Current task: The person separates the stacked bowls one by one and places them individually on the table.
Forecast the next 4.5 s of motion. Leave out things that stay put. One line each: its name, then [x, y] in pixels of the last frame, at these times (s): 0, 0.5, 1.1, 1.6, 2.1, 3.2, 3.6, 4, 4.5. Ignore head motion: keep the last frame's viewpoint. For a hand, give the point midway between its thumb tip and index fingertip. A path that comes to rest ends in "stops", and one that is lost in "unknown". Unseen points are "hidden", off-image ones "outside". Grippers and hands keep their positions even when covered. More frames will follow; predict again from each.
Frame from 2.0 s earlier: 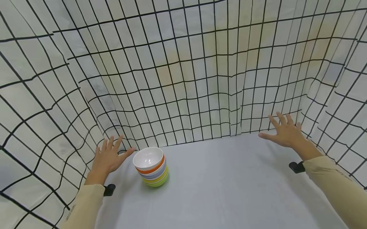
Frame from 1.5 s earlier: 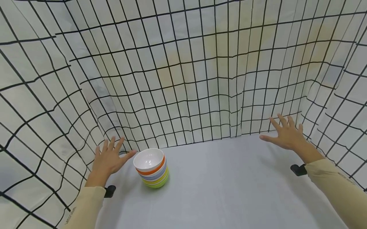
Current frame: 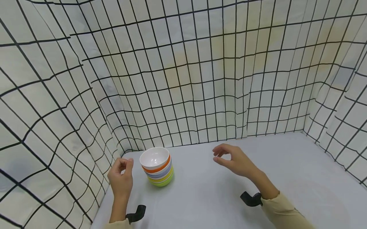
white bowl: [155, 158] [155, 158] [155, 158] [155, 158] [155, 158] [155, 157] [156, 156] [157, 153] [165, 149]
left hand: [124, 162] [128, 164] [145, 173] [150, 175] stops
right hand: [206, 156] [185, 160] [169, 159] [160, 156] [156, 155] [151, 156] [151, 154] [152, 151] [161, 147]

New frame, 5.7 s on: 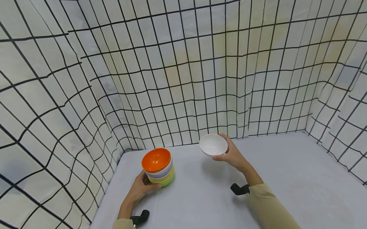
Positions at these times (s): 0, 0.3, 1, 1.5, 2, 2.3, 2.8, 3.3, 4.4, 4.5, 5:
white bowl: [213, 146] [222, 145] [241, 142] [251, 145] [257, 145] [258, 145] stops
right hand: [208, 145] [216, 145] [236, 142] [245, 144] [252, 145] unknown

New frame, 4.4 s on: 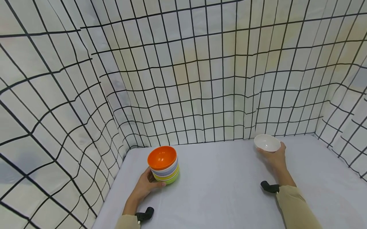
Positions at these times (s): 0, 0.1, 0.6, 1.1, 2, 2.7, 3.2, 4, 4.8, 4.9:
right hand: [261, 144] [262, 144] [270, 141] [250, 131] [184, 156] [162, 156] [159, 155] stops

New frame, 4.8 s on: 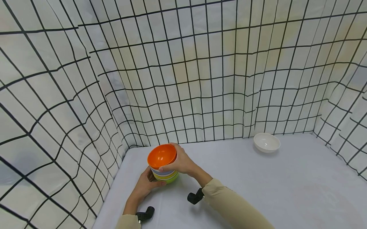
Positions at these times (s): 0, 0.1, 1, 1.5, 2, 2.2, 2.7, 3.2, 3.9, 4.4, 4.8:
orange bowl: [162, 156] [162, 156] [169, 144] [183, 140] [199, 142] [207, 142] [221, 142] [230, 143] [236, 145] stops
right hand: [158, 154] [158, 154] [163, 143] [177, 139] [193, 141] [201, 141] [214, 141] [223, 141] [230, 144] stops

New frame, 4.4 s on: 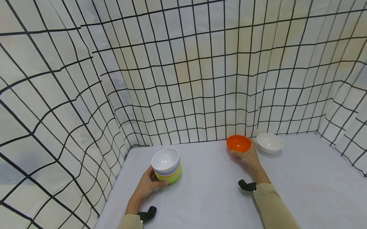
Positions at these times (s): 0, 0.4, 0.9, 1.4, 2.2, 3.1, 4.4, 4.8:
right hand: [233, 144] [233, 144] [233, 144] [233, 144] [235, 142] [211, 136] [166, 157] [163, 156]

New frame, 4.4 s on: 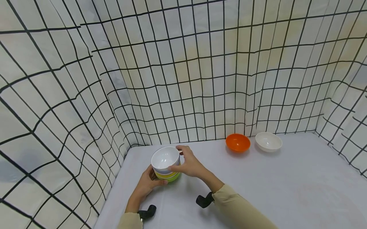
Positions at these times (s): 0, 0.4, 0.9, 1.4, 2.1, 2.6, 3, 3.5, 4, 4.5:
white bowl: [165, 159] [165, 158] [165, 159] [165, 159] [165, 159] [165, 156] [166, 152] [175, 145] [189, 139] [200, 138]
right hand: [166, 156] [163, 155] [161, 156] [161, 156] [161, 156] [160, 154] [162, 150] [170, 144] [183, 139] [195, 137]

